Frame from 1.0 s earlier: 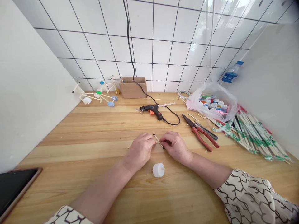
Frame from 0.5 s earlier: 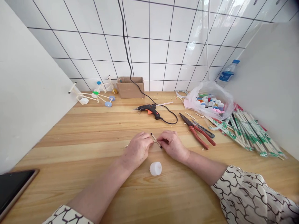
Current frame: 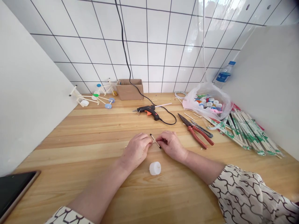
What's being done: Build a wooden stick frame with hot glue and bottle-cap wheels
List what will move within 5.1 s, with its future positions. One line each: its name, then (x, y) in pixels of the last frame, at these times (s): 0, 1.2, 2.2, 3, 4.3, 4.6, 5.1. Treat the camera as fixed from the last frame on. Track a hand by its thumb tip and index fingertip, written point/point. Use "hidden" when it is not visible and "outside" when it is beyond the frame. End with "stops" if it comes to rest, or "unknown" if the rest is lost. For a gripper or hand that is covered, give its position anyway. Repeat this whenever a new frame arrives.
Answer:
wooden stick frame with black-tipped handlebar: (152, 144) (145, 145) (146, 144) (151, 140) stops
left hand: (149, 142)/(152, 147) (138, 145)/(138, 142) (136, 144)/(137, 148) (144, 145)/(147, 146) (150, 141)/(154, 145) stops
right hand: (159, 142)/(156, 144) (159, 142)/(158, 145) (162, 143)/(160, 144) (163, 142)/(161, 143) (151, 129)/(149, 132) (152, 129)/(149, 133) (152, 130)/(149, 135)

